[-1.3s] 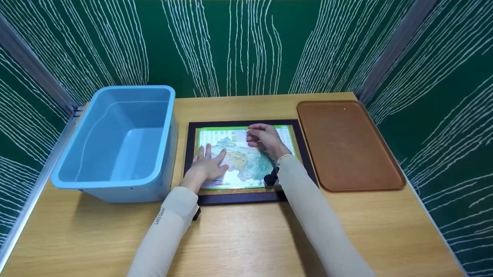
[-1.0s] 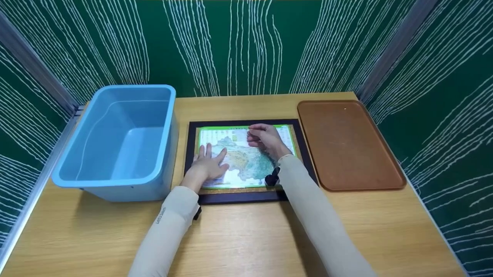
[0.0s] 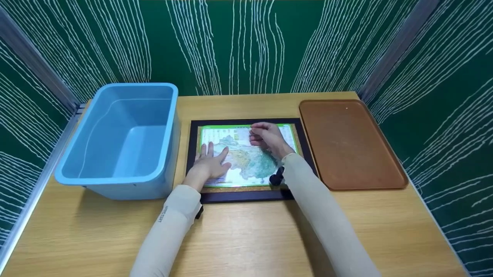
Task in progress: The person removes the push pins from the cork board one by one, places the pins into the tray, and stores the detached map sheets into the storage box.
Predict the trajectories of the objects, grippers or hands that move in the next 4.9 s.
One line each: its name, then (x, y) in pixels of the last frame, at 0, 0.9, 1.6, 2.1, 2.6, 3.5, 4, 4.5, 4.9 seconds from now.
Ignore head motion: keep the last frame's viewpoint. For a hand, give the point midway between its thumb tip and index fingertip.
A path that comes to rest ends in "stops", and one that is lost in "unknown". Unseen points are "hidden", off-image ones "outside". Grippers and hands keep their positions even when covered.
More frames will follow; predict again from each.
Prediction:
small metal push pin: (250, 127) (262, 128) (312, 126) (333, 131) (344, 137) (342, 144) (340, 146) stops
right hand: (261, 127) (273, 127) (321, 126) (343, 131) (355, 136) (352, 144) (349, 145) (352, 142) (352, 142)

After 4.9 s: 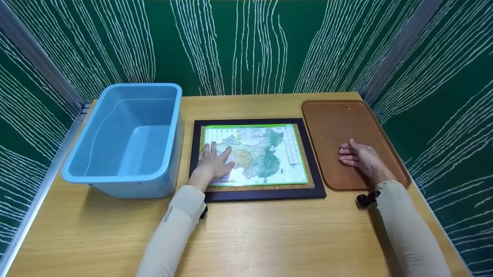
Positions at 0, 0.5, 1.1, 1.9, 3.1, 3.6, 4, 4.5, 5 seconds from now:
right hand: (355, 142) (354, 142) (355, 139) (338, 135) (310, 144) (311, 145) (312, 145) (313, 145) (316, 145)

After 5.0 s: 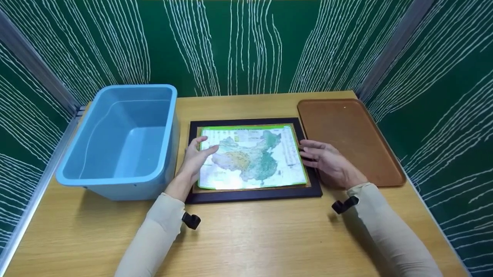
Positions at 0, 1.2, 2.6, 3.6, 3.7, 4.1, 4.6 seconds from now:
green-bordered map sheet: (250, 156) (258, 161) (261, 147) (242, 135) (240, 134) (231, 135) (210, 129)
left hand: (222, 140) (220, 153) (219, 135) (194, 124) (191, 124) (181, 124) (159, 117)
right hand: (312, 144) (315, 150) (326, 140) (314, 128) (313, 127) (305, 126) (288, 130)

